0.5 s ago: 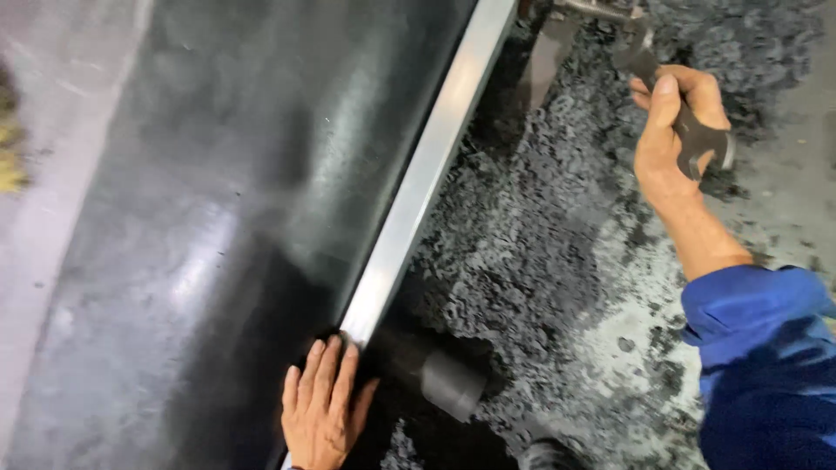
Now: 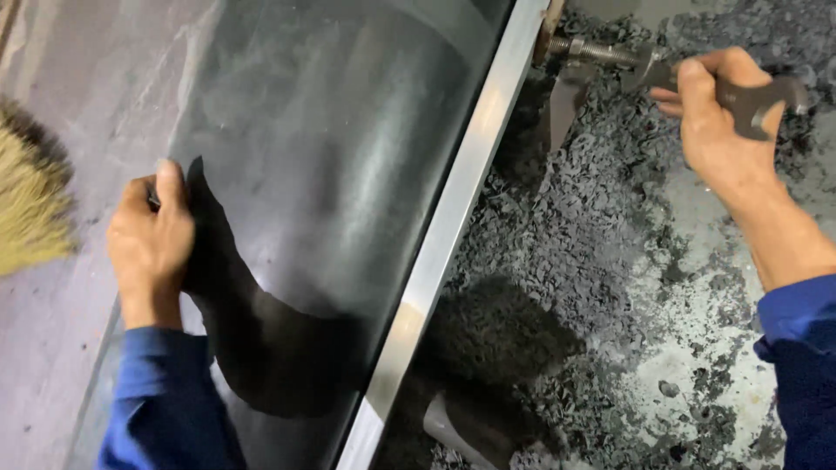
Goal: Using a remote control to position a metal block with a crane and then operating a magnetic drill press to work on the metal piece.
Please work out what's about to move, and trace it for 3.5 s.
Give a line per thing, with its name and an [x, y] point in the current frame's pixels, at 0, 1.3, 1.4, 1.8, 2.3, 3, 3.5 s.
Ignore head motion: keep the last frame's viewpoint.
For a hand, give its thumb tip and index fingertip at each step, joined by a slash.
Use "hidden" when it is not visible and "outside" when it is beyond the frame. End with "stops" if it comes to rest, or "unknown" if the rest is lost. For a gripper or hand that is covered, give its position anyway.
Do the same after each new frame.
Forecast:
double open-ended steel wrench: [712, 89] [578, 416] [582, 422] outside outside outside outside
left hand: [169, 172]/[161, 190] outside outside outside outside outside outside
right hand: [694, 75]/[689, 86] [548, 404]/[555, 422] [555, 403]/[563, 426] outside outside outside outside/[439, 455]

